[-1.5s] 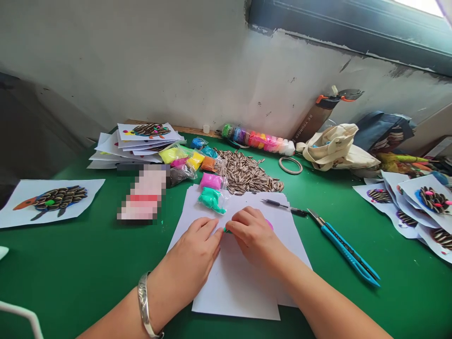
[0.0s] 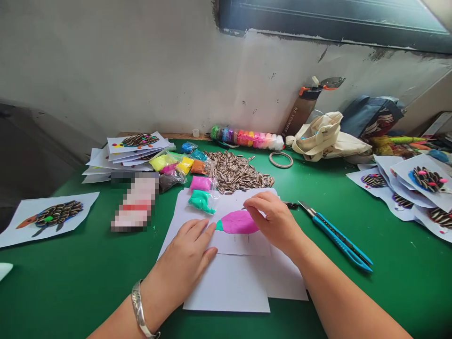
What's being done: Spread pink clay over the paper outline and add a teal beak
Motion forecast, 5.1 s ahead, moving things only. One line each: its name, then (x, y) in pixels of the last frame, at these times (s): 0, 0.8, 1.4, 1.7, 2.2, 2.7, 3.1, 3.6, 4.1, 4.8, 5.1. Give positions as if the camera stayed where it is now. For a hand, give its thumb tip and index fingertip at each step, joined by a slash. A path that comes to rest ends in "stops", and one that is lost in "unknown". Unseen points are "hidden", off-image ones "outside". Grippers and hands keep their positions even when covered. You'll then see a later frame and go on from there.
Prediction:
small dark sliver tool: (244, 208) hidden hidden (235, 213) (244, 209) hidden hidden hidden hidden (236, 213) (245, 204)
right hand: (250, 205)/(243, 210) (226, 225)/(219, 231) (228, 221)/(222, 228) (242, 210)/(235, 216) (249, 205)/(242, 210) (225, 225)/(219, 231) (226, 222)/(220, 228) (226, 223)/(220, 228) (229, 220)/(222, 226) (243, 212)/(235, 217) (252, 203)/(244, 207)

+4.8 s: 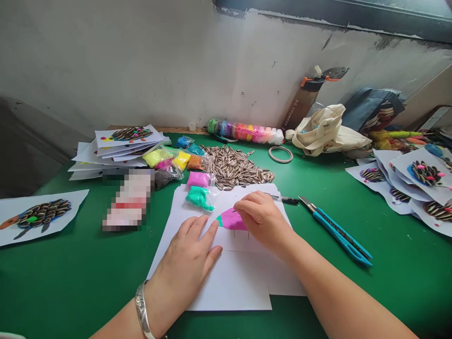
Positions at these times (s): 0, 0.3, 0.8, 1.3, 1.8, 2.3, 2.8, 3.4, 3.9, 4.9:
small dark sliver tool: (235, 210) (245, 201) (243, 204) (231, 208) (227, 208) (224, 209) (220, 209) (244, 211) (244, 211) (248, 206)
right hand: (243, 208)/(234, 213) (252, 199)/(244, 203) (249, 201)/(242, 207) (239, 207)/(229, 212) (216, 217)/(209, 222) (217, 217)/(210, 224) (228, 204)/(220, 211) (251, 207)/(243, 212) (251, 208)/(243, 213) (252, 205)/(246, 208)

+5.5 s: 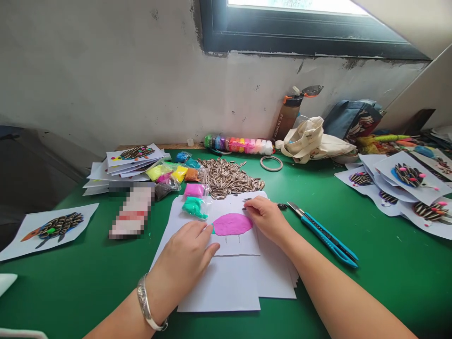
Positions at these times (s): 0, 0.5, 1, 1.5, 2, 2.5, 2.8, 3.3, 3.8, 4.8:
left hand: (214, 243)/(214, 232) (242, 245)/(240, 219) (231, 235)/(229, 213) (225, 232)/(224, 214) (225, 234)/(225, 215) (225, 242)/(224, 218) stops
right hand: (250, 208)/(243, 209) (248, 207)/(241, 209) (249, 212)/(238, 208) (248, 216)/(233, 213) (246, 215)/(234, 209) (239, 245)/(236, 229) (242, 236)/(237, 220) (234, 244)/(230, 227) (232, 241)/(227, 227) (244, 240)/(237, 226)

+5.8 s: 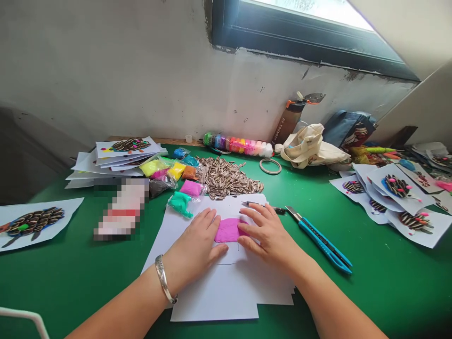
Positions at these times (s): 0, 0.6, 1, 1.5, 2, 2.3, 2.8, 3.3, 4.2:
left hand: (224, 247)/(223, 222) (223, 248)/(223, 221) (224, 247)/(223, 222) (219, 248)/(224, 223) (204, 237)/(214, 233) (201, 233)/(211, 235) (201, 233)/(208, 236) (201, 232)/(208, 237) (197, 210)/(202, 211)
right hand: (241, 238)/(237, 230) (248, 232)/(243, 224) (247, 234)/(244, 230) (227, 266)/(223, 245) (223, 262)/(219, 241) (213, 264)/(209, 242) (208, 254)/(206, 240) (217, 234)/(210, 224) (237, 201)/(242, 206)

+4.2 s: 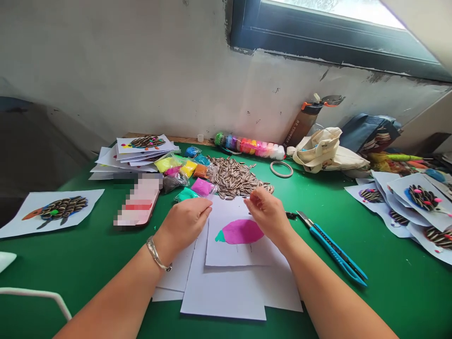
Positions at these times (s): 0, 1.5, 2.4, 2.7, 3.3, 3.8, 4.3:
small plastic bag of dark clay: (174, 183) (176, 178) (215, 185) (237, 200) (236, 207) (230, 204) (234, 206)
left hand: (209, 207)/(213, 208) (182, 183)/(187, 175) (213, 191)/(216, 180) (232, 207)/(241, 196) (233, 212)/(239, 191) (231, 208)/(235, 190) (236, 214)/(240, 193)
right hand: (248, 201)/(252, 206) (247, 204)/(246, 210) (242, 201)/(240, 205) (240, 199)/(240, 210) (247, 195)/(249, 211) (242, 202)/(242, 201) (241, 204)/(243, 211)

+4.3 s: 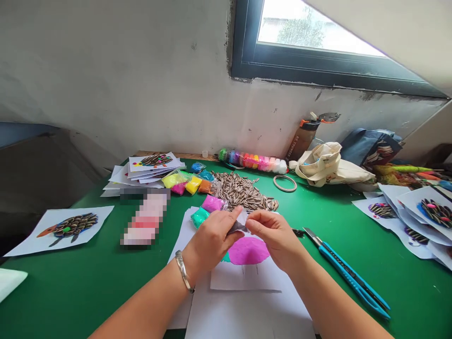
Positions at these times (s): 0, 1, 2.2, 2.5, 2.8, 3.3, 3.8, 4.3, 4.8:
small plastic bag of dark clay: (239, 223) (234, 221) (223, 210) (211, 208) (208, 210) (203, 212) stops
left hand: (241, 231)/(244, 209) (236, 227)/(237, 209) (222, 216)/(221, 202) (212, 210)/(206, 196) (230, 219)/(228, 202) (247, 232)/(255, 239) (250, 225)/(245, 240) (247, 221)/(239, 241) (245, 223)/(240, 238)
right hand: (245, 221)/(248, 229) (244, 231)/(238, 230) (253, 210)/(256, 214) (254, 207)/(256, 214) (251, 214)/(252, 215) (241, 221)/(237, 211) (245, 224)/(240, 222) (241, 227)/(237, 228) (243, 226)/(238, 230)

